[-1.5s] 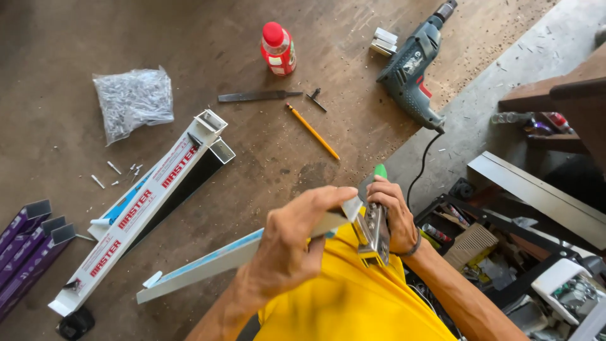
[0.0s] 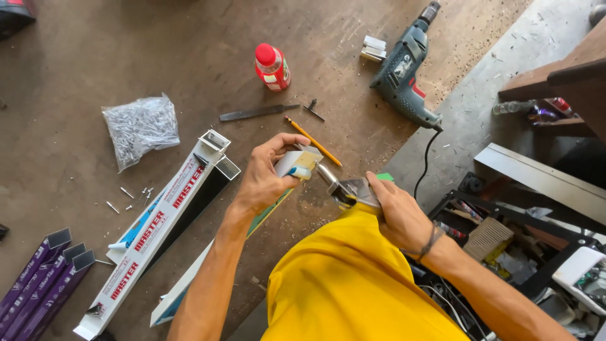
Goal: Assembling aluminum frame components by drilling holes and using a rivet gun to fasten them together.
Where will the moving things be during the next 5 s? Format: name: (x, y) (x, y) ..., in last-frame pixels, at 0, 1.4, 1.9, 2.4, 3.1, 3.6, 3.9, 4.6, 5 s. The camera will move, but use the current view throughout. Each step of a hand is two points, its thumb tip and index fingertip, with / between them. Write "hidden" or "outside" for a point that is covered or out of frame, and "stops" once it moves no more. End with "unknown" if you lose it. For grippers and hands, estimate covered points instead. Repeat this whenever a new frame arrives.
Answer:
hand rivet gun with green grip: (360, 192) (355, 185) (355, 179) (355, 185) (359, 215) (383, 217) (433, 208) (355, 178) (287, 195)
white aluminum tube with blue label: (248, 232) (229, 235) (231, 230) (225, 238) (232, 253) (222, 266) (209, 274) (203, 271) (203, 271)
left hand: (297, 179)/(310, 142) (297, 183)/(312, 150) (296, 180)/(310, 149) (290, 184)/(301, 153) (299, 205)/(313, 176) (295, 214)/(304, 185) (279, 201)/(285, 175) (127, 187)/(128, 191) (187, 193)/(182, 181)
right hand: (387, 217)/(369, 173) (346, 173)/(351, 162) (361, 166)/(355, 155) (386, 205)/(365, 161) (360, 217)/(367, 206) (402, 234)/(392, 215) (449, 223)/(448, 196) (354, 200)/(366, 210) (293, 202)/(308, 223)

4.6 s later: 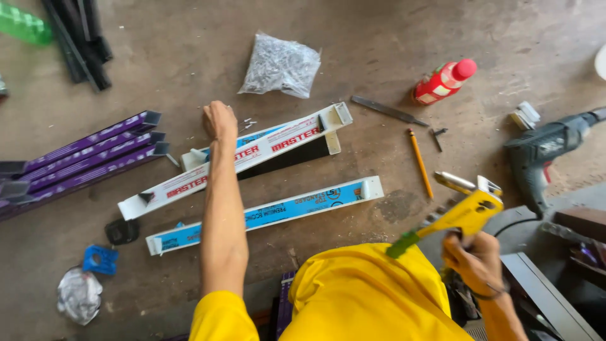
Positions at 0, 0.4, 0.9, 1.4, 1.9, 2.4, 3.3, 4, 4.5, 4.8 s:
hand rivet gun with green grip: (459, 218) (402, 200) (402, 218) (402, 223) (398, 203) (404, 211) (444, 246) (462, 163) (482, 171) (482, 171)
white aluminum tube with blue label: (265, 215) (265, 215) (265, 215) (265, 215) (265, 215) (265, 215) (267, 230) (278, 240) (277, 249) (279, 250)
blind rivet: hidden (338, 145) (366, 185) (365, 192) (340, 154) (359, 152) (407, 200) (458, 116) (477, 124) (477, 124)
left hand: (227, 110)/(225, 113) (339, 149)/(340, 135) (353, 172)/(353, 162) (356, 186)/(353, 177) (365, 176)/(332, 152) (410, 207)/(348, 145) (391, 218)/(381, 196) (406, 261)/(387, 222) (405, 282)/(384, 241) (410, 288)/(390, 246)
right hand: (447, 236)/(453, 252) (409, 208)/(405, 233) (406, 215)/(392, 236) (402, 222)/(395, 244) (394, 232)/(397, 233) (387, 231)/(391, 238) (437, 260)/(434, 241) (435, 182)/(464, 162) (390, 266)/(386, 257) (392, 272)/(385, 262)

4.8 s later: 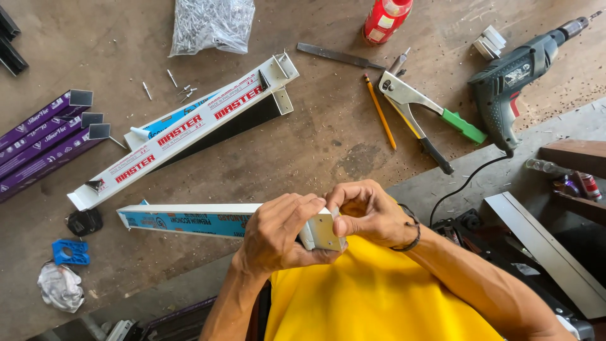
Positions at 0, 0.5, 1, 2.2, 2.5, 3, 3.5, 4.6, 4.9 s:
hand rivet gun with green grip: (419, 108) (419, 108) (420, 103) (371, 170) (361, 179) (363, 172) (363, 170) (378, 176) (384, 167)
white aluminum tube with blue label: (227, 222) (232, 208) (226, 193) (217, 191) (228, 186) (242, 182) (219, 185) (207, 195) (211, 191)
left hand: (346, 246)/(324, 205) (352, 219)/(335, 176) (353, 161)/(340, 138) (350, 157)/(342, 139) (337, 159)/(344, 135) (340, 150)/(346, 133) (344, 159)/(341, 138) stops
right hand: (331, 232)/(329, 222) (364, 170)/(360, 158) (420, 137)/(439, 103) (377, 187)/(386, 179) (370, 204)/(378, 182) (367, 207)/(373, 184) (371, 197)/(383, 185) (398, 208)/(405, 198) (398, 196)/(401, 181)

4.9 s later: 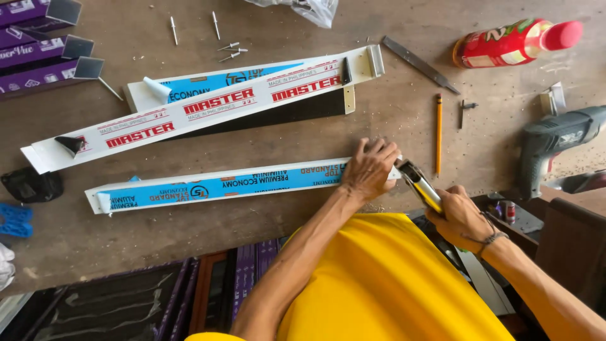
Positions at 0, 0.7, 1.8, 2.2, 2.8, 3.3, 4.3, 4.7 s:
hand rivet gun with green grip: (423, 189) (416, 189) (415, 190) (445, 208) (486, 201) (483, 152) stops
white aluminum tube with blue label: (243, 183) (234, 186) (242, 188) (254, 191) (277, 208) (278, 214) (281, 209) (273, 209)
small aluminum angle bracket: hidden hidden hidden hidden hidden hidden (401, 166) (381, 163)
left hand: (392, 177)/(396, 157) (390, 179)/(394, 154) (394, 180)/(396, 158) (401, 181)/(399, 148) (368, 182)/(378, 180) (373, 191)/(378, 183) (373, 190)/(394, 164) (371, 190)/(399, 161)
right hand: (427, 219)/(430, 203) (408, 204)/(425, 204) (417, 220)/(426, 200) (435, 229)/(447, 228) (485, 222)/(481, 222) (491, 152)/(501, 148) (418, 175)/(410, 167) (396, 176)/(393, 171)

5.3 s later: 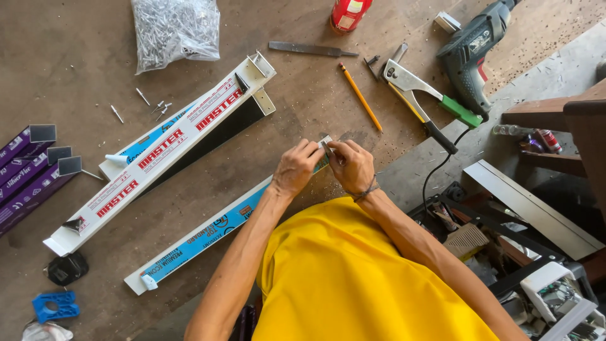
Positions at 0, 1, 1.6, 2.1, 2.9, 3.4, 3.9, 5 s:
white aluminum tube with blue label: (232, 216) (232, 218) (230, 220) (226, 223) (223, 224) (220, 224) (219, 224) (222, 230)
gray corded electric drill: (472, 49) (506, 35) (395, 209) (370, 204) (359, 194) (358, 192) (361, 193) (372, 201)
small aluminum angle bracket: (328, 148) (368, 93) stops
left hand: (322, 152)/(323, 152) (322, 174)/(313, 148) (331, 168)/(316, 151) (327, 162)/(314, 153) (329, 164)/(315, 153) (328, 163)/(315, 154) (327, 163)/(314, 153) (333, 170)/(319, 156)
right hand: (333, 151)/(329, 143) (484, 64)/(539, 11) (400, 239)/(400, 190) (371, 233)/(370, 183) (359, 224)/(351, 167) (355, 219)/(349, 161) (355, 222)/(350, 163) (376, 220)/(363, 167)

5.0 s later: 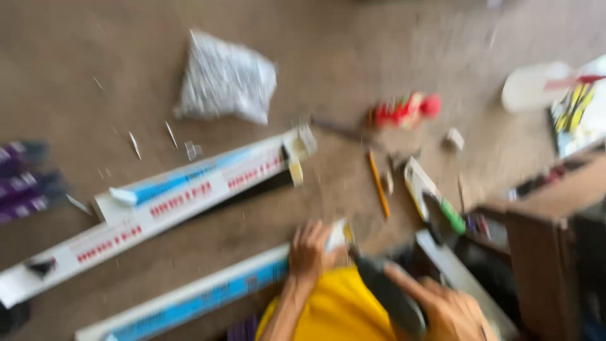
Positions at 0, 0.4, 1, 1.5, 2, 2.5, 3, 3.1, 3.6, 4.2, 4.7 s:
white aluminum tube with blue label: (218, 289) (232, 285) (219, 285) stops
gray corded electric drill: (390, 294) (422, 299) (404, 309) (398, 303) (398, 300) (386, 299) (387, 294) (388, 294) (386, 301) (389, 304) (383, 295)
left hand: (342, 243)/(331, 227) (325, 227)/(325, 215) (348, 250)/(331, 221) (346, 245)/(331, 221) stops
right hand: (397, 317)/(388, 262) (426, 328)/(420, 271) (409, 336)/(404, 289) (403, 329)/(398, 283) (402, 327)/(398, 279) (384, 333)/(383, 273) (390, 325)/(381, 268) (391, 325)/(381, 267) (389, 335)/(375, 271) (403, 330)/(369, 280) (395, 324)/(370, 273)

